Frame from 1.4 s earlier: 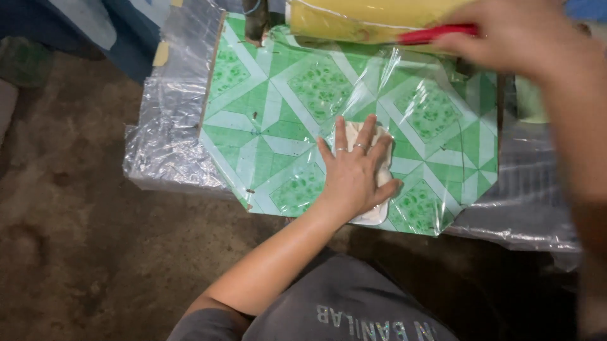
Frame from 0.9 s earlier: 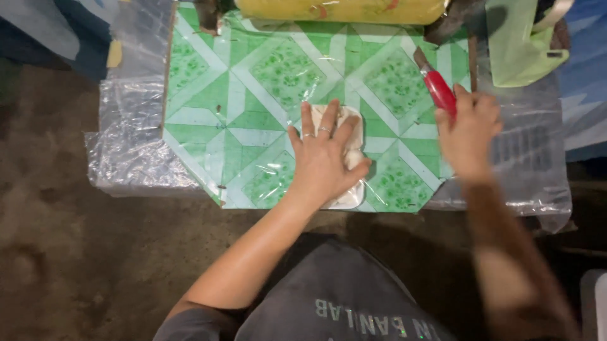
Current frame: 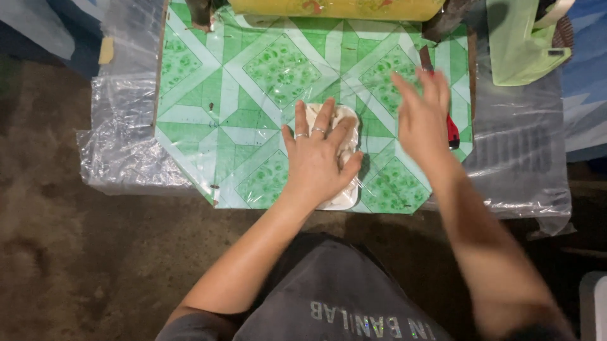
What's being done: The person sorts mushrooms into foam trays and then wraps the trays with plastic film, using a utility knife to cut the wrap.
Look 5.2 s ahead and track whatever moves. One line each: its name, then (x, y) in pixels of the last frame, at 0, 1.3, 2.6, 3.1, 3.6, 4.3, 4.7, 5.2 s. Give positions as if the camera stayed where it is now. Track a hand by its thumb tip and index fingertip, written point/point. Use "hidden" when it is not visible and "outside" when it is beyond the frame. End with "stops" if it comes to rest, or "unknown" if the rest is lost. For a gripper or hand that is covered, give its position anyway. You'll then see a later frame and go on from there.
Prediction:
white foam tray of mushrooms: (334, 157) (333, 157) (329, 175) (351, 249) (379, 259) (390, 244) (389, 242) (391, 248)
sheet of clear plastic film: (337, 152) (334, 151) (329, 168) (352, 241) (370, 255) (380, 251) (374, 245) (392, 235)
left hand: (358, 157)/(351, 123) (351, 144)/(347, 124) (327, 165)/(329, 130) (342, 259)/(359, 205) (290, 203)/(307, 190) (355, 263)/(345, 275) (325, 227)/(335, 238) (373, 221)/(367, 231)
right hand: (396, 105)/(389, 80) (347, 160)/(348, 131) (348, 178)/(356, 142) (374, 226)/(342, 207) (404, 263)/(359, 233) (408, 244)/(379, 209) (409, 244)/(383, 210) (431, 263)/(388, 211)

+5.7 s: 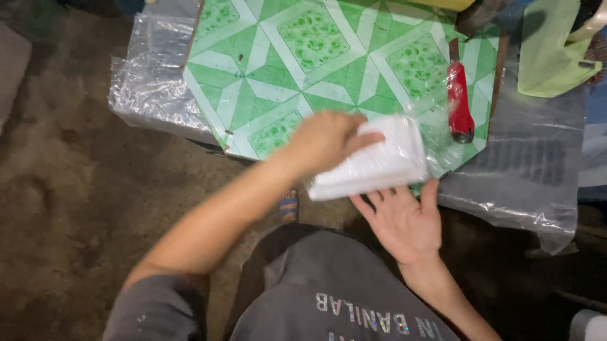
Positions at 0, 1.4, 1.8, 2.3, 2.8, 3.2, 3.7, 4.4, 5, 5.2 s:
white foam tray of mushrooms: (368, 159) (332, 122) (332, 121) (329, 122) (330, 126) (332, 123) (332, 124) (333, 126) (326, 114) (326, 114)
sheet of clear plastic film: (379, 155) (353, 134) (353, 133) (349, 129) (349, 135) (351, 134) (348, 130) (344, 130) (356, 133) (339, 128)
left hand: (384, 137)/(368, 134) (352, 99)/(369, 94) (372, 122)/(376, 94) (374, 116)/(374, 97) (368, 140)/(360, 145) (380, 123)/(371, 145) (380, 115)/(369, 141) (370, 104)/(370, 102) (326, 61)/(324, 35) (244, 43)/(248, 39)
right hand: (438, 176)/(392, 155) (395, 220)/(392, 227) (421, 114)/(435, 96) (419, 118)/(413, 95) (445, 174)/(432, 175) (423, 180)/(421, 181) (423, 164)/(417, 169) (406, 129)/(418, 136) (436, 127)/(436, 126) (431, 119)/(441, 108)

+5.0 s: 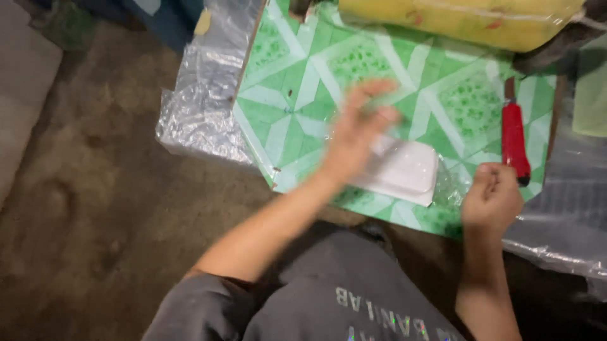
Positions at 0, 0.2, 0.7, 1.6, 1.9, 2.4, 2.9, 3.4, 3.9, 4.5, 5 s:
white foam tray of mushrooms: (389, 167) (389, 167) (377, 156) (371, 161) (370, 163) (369, 162) (372, 166) (373, 169) (377, 161) (406, 230) (398, 237)
sheet of clear plastic film: (398, 170) (386, 169) (377, 160) (351, 168) (350, 172) (361, 170) (357, 163) (358, 165) (375, 166) (404, 224) (395, 234)
left hand: (394, 118)/(392, 90) (307, 95)/(302, 83) (279, 112)/(275, 86) (274, 113)/(274, 125) (275, 151)/(278, 121) (310, 214)/(318, 201) (266, 118)/(270, 138) (249, 129)/(253, 136) (375, 190)/(385, 154) (402, 168)/(404, 174) (410, 187)/(416, 179)
right hand: (488, 172)/(488, 170) (489, 169)/(504, 162) (336, 198)/(365, 97) (349, 154)/(337, 123) (340, 185)/(318, 151) (346, 229)/(313, 157) (368, 167)/(374, 171) (381, 142)/(396, 138) (509, 148)/(517, 133) (431, 207)/(446, 186) (438, 207)/(433, 195)

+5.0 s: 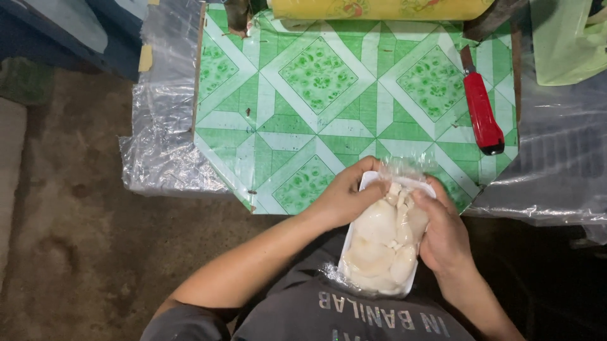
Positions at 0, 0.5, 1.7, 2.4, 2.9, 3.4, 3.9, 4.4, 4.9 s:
white foam tray of mushrooms: (386, 234) (383, 241) (390, 239) (402, 249) (389, 248) (445, 287) (503, 300) outside outside
sheet of clear plastic film: (386, 227) (383, 230) (394, 225) (410, 227) (389, 248) (443, 286) (503, 300) outside outside
left hand: (386, 183)/(390, 173) (396, 130)/(424, 119) unknown
right hand: (419, 195)/(414, 182) (386, 222)/(425, 158) (399, 221)/(414, 189) (459, 168)/(444, 185) (426, 195)/(424, 191) (516, 260)/(468, 236) outside/(517, 310) outside/(507, 317) outside/(548, 340)

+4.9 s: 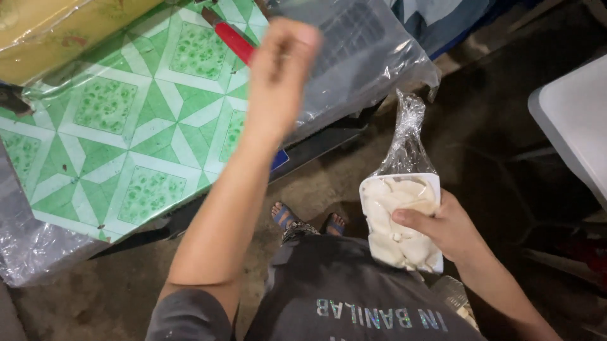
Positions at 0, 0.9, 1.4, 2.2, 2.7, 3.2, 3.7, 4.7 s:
white foam tray of mushrooms: (402, 222) (386, 225) (389, 216) (374, 234) (367, 250) (373, 248) (376, 241) (362, 188)
sheet of clear plastic film: (404, 189) (391, 185) (392, 185) (383, 196) (382, 212) (372, 228) (376, 241) (362, 188)
left hand: (308, 42)/(317, 47) (371, 36)/(359, 30) (411, 126)/(382, 111) (390, 159)/(373, 161) (383, 190)/(376, 189) (368, 170)/(368, 162) (348, 189)/(362, 198) (303, 143)/(334, 161)
right hand: (393, 217)/(394, 190) (377, 231)/(382, 200) (377, 222)/(388, 189) (373, 229)/(368, 201) (400, 181)/(397, 196) (385, 179)/(388, 153) (391, 229)/(379, 218) (429, 191)/(396, 170)

